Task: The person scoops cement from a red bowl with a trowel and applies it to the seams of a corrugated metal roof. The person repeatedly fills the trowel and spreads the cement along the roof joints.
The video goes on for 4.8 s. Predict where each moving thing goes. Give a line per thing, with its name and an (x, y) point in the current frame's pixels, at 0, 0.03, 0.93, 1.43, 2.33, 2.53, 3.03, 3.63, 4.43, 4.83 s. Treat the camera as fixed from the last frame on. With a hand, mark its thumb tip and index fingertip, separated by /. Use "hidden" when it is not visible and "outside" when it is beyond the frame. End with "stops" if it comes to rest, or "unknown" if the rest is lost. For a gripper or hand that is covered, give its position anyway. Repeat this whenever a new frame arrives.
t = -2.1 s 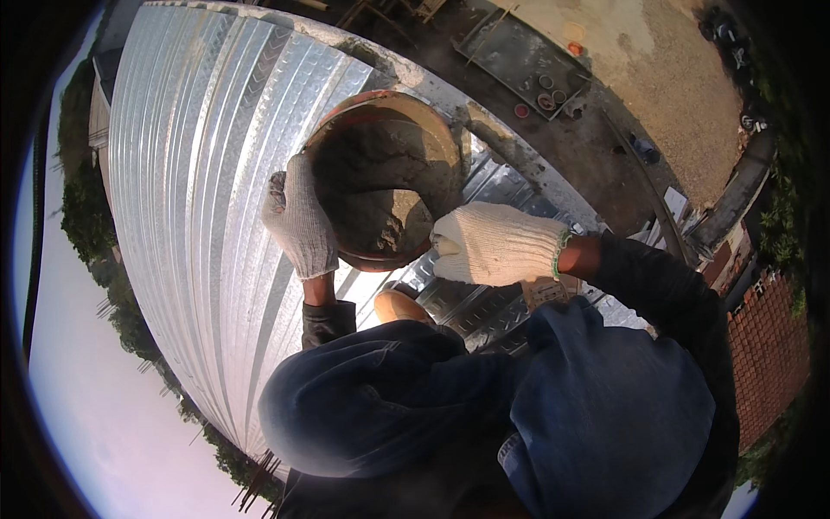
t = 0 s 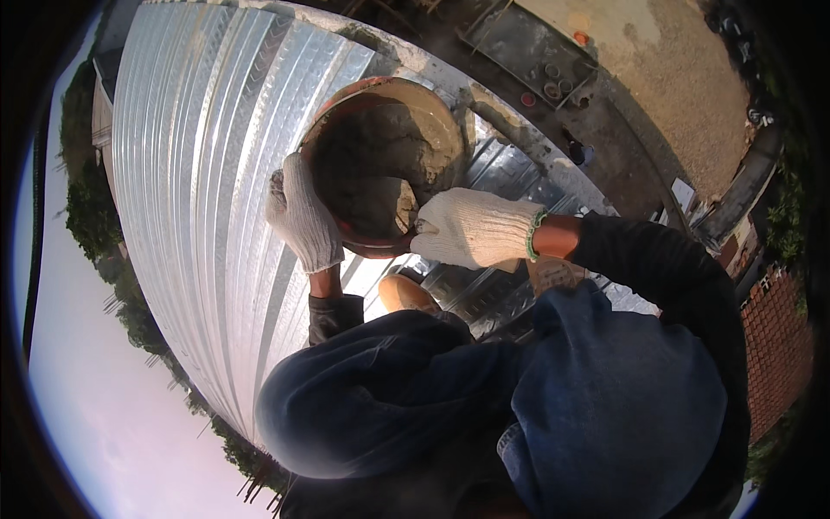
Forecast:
red cement bucket: (383, 166) (381, 166) (382, 165) (378, 165) (373, 165) (373, 168) (334, 197) (337, 206) stops
pointed metal trowel: (392, 205) (392, 205) (411, 189) (439, 167) (404, 207) (407, 205) (415, 62) (370, 39) (380, 32) (374, 41)
left hand: (291, 161)/(308, 162) (290, 161)/(307, 162) (287, 166)/(301, 162) (288, 162)/(305, 163) (281, 167)/(296, 165) (277, 176)/(289, 170) (264, 208)/(277, 203) (266, 215)/(280, 209) (266, 207)/(280, 199) (266, 211)/(279, 207)
right hand: (436, 253)/(441, 239) (432, 251)/(441, 238) (455, 235)/(467, 220) (489, 226)/(485, 197) (457, 251)/(461, 235) (466, 248)/(476, 235) (454, 111)/(481, 109) (391, 112)/(397, 93) (410, 85)/(411, 73) (410, 84)/(411, 78)

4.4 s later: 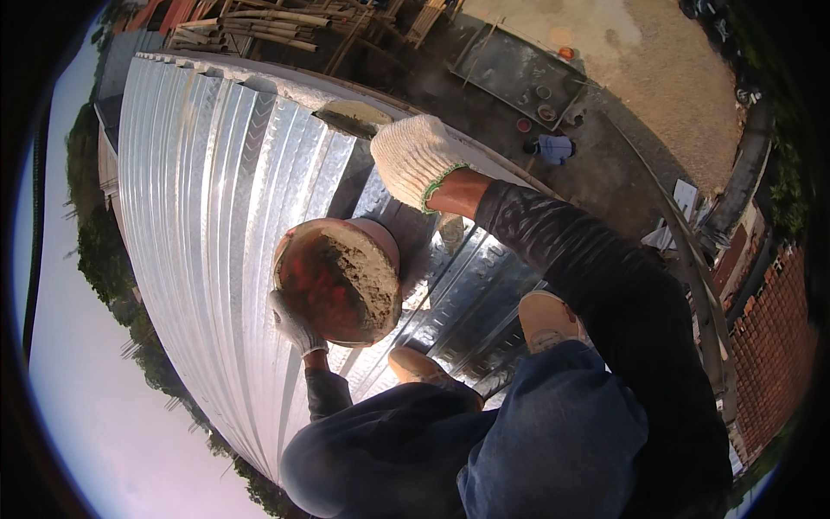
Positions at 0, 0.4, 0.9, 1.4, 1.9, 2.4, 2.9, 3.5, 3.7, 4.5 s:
pointed metal trowel: (357, 119) (353, 128) (395, 128) (454, 152) (504, 222) (542, 261) (502, 281) (499, 278) (501, 277) (505, 273)
right hand: (393, 173)/(392, 159) (393, 169)/(393, 162) (440, 180)/(440, 162) (513, 199)/(503, 178) (550, 286)/(551, 270) (576, 326)/(586, 316) (539, 338)/(551, 327) (534, 332)/(549, 323) (537, 331)/(551, 322) (536, 332)/(543, 311)

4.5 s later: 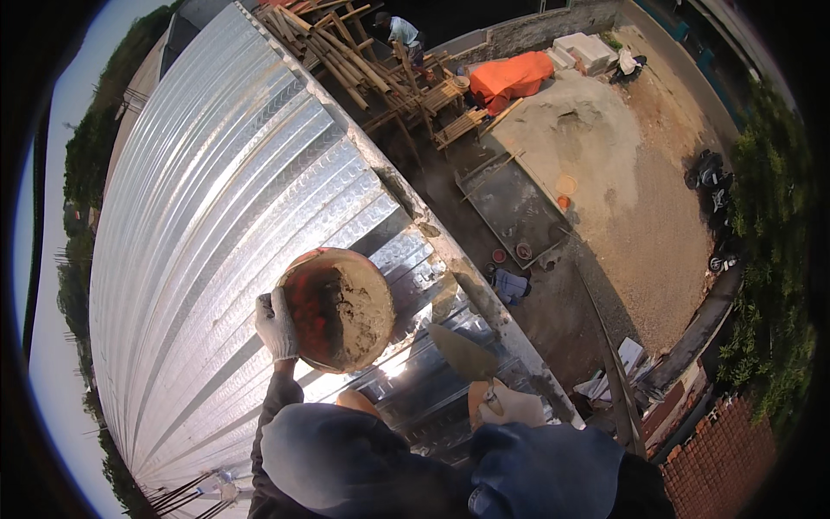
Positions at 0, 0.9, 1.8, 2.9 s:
red cement bucket: (335, 310) (338, 304) (383, 301) (379, 310)
pointed metal trowel: (468, 356) (464, 353) (453, 324) (425, 287)
left hand: (277, 290)/(281, 299) (270, 288)/(284, 288) (332, 260)/(327, 274) (323, 277)/(321, 296)
right hand: (482, 408)/(490, 395) (483, 403)/(494, 390) (479, 393)/(487, 364) (457, 340)/(458, 321)

